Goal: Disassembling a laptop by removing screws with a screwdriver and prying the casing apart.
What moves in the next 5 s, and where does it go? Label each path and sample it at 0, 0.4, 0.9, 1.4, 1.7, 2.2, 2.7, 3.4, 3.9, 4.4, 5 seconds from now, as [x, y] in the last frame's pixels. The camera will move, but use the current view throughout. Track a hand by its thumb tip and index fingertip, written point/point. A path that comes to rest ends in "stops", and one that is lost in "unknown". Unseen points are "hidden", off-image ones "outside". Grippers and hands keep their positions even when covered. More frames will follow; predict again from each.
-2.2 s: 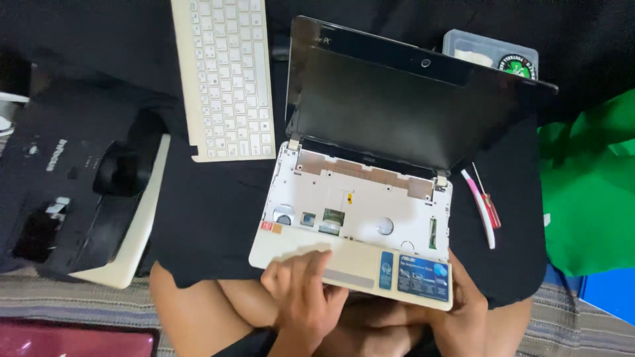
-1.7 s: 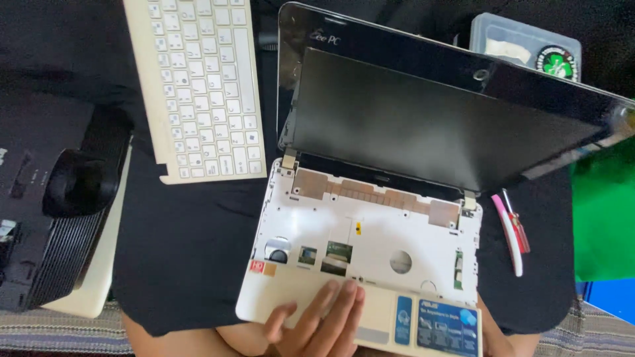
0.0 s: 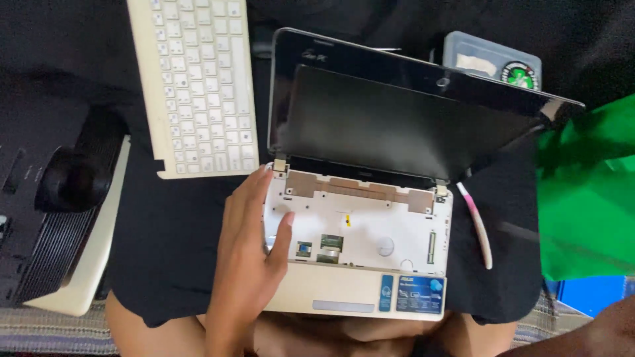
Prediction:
red-handled screwdriver: hidden [447, 160] [449, 188] [390, 210] [395, 216] [424, 242] [445, 264] [403, 197] [392, 194] [378, 218] [380, 230]
left hand: [288, 215]/[272, 170] [287, 213]/[273, 171] [290, 213]/[276, 169] [289, 217]/[275, 170] [294, 218]/[276, 170] [295, 217]/[279, 171] [293, 220]/[277, 176] [291, 225]/[278, 187] [291, 226]/[281, 189] [425, 294]/[463, 253] [455, 240]/[424, 237]

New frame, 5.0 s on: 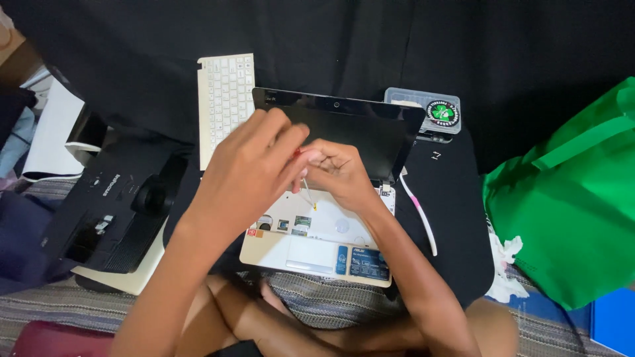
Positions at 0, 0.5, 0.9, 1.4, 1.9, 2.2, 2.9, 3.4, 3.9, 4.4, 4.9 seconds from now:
red-handled screwdriver: [303, 174] [304, 168] [305, 167] [307, 165] [304, 165] [304, 170] [311, 160] [348, 132] [348, 135] [352, 132] [296, 175]
left hand: [310, 152]/[293, 149] [318, 144]/[295, 141] [303, 149]/[289, 156] [302, 144]/[306, 145] [316, 138]/[298, 135] [306, 148]/[303, 153] [239, 159]/[250, 191] [316, 227]/[306, 204] [313, 227]/[305, 208] [301, 221]/[298, 223] [273, 99]/[287, 91]
right hand: [296, 171]/[291, 163] [298, 165]/[295, 167] [308, 159]/[294, 171] [309, 149]/[296, 160] [300, 161]/[300, 157] [302, 161]/[293, 160] [310, 158]/[303, 150] [351, 119]/[351, 117] [353, 120]/[351, 116] [351, 123]/[347, 118] [299, 180]/[301, 171]

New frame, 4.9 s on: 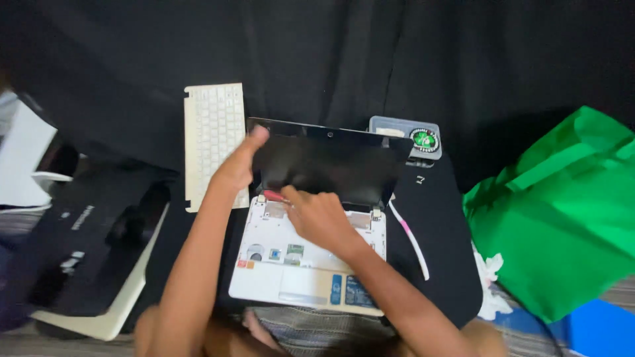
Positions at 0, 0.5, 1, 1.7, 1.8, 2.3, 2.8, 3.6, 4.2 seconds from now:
red-handled screwdriver: [286, 201] [280, 195] [277, 206] [275, 202] [277, 204] [276, 203] [275, 203] [316, 179] [316, 180]
left hand: [263, 126]/[276, 118] [268, 152]/[277, 144] [268, 151]/[277, 143] [265, 150]/[274, 142] [266, 151]/[274, 143] [267, 152]/[277, 143] [271, 152]/[282, 142] [266, 149]/[276, 141] [272, 150]/[278, 142]
right hand: [289, 206]/[291, 197] [280, 204]/[279, 197] [278, 209]/[278, 211] [278, 209]/[277, 208] [278, 210]/[278, 211] [276, 209]/[274, 207] [276, 210]/[274, 207] [319, 173]/[315, 163] [316, 176]/[312, 168]

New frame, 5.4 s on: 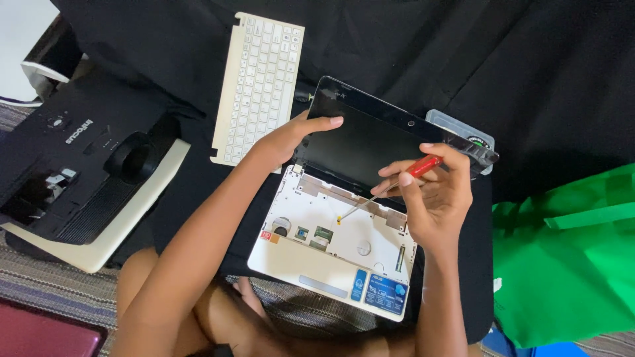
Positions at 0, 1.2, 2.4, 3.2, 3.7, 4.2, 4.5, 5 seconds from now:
red-handled screwdriver: [395, 184] [381, 198] [383, 185] [413, 202] [412, 216] [409, 215] [407, 214] [394, 208]
right hand: [406, 175]/[425, 146] [400, 194]/[395, 173] [447, 156]/[406, 155] [435, 192]/[468, 171] [444, 208]/[476, 192] [435, 207]/[465, 189] [432, 208]/[462, 187] [403, 202]/[424, 168]

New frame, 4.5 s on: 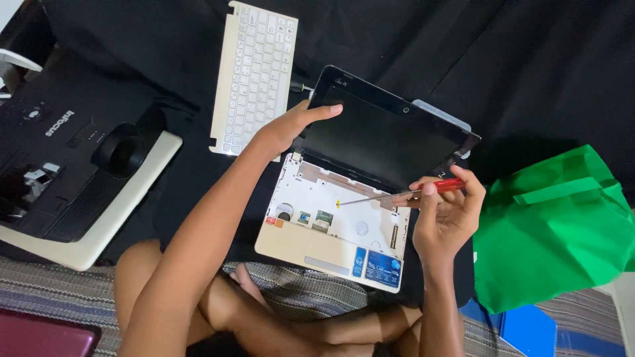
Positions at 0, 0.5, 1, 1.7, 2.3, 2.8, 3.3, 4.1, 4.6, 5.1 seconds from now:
red-handled screwdriver: [407, 192] [398, 186] [400, 171] [393, 170] [391, 169] [424, 183] [416, 182] [377, 175] [395, 166] [394, 173]
left hand: [331, 106]/[318, 107] [327, 109]/[322, 100] [344, 110]/[331, 94] [341, 112]/[328, 89] [323, 110]/[319, 95] [321, 112]/[319, 97] [323, 111]/[324, 98] [332, 114]/[330, 96] [339, 110]/[331, 101] [328, 113]/[328, 99]
right hand: [429, 185]/[455, 165] [405, 180]/[424, 148] [400, 161]/[407, 145] [420, 134]/[412, 132] [414, 129]/[400, 138] [493, 167]/[449, 171] [474, 171]/[430, 175] [397, 153]/[365, 168] [427, 131]/[408, 141] [431, 143]/[402, 148]

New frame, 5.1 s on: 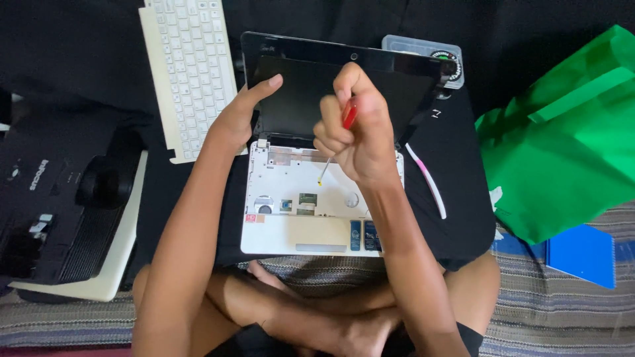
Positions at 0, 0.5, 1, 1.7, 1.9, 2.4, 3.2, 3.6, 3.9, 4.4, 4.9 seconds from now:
red-handled screwdriver: [338, 137] [343, 131] [356, 126] [372, 137] [378, 143] [380, 145] [383, 143] [387, 134] [392, 134] [468, 145] [413, 181]
left hand: [273, 85]/[277, 67] [262, 86]/[269, 71] [263, 87]/[269, 69] [280, 106]/[243, 71] [301, 192]/[299, 146] [310, 194]/[312, 148] [303, 186]/[329, 157] [287, 174]/[314, 169] [301, 177]/[313, 172] [302, 176]/[324, 162] [298, 188]/[328, 161]
right hand: [371, 88]/[340, 104] [369, 92]/[341, 98] [392, 85]/[364, 85] [411, 114]/[387, 108] [400, 129]/[392, 115] [403, 136]/[397, 120] [404, 129]/[397, 113] [412, 122]/[405, 92] [424, 117]/[421, 88] [493, 105]/[486, 81] [390, 181]/[404, 185]

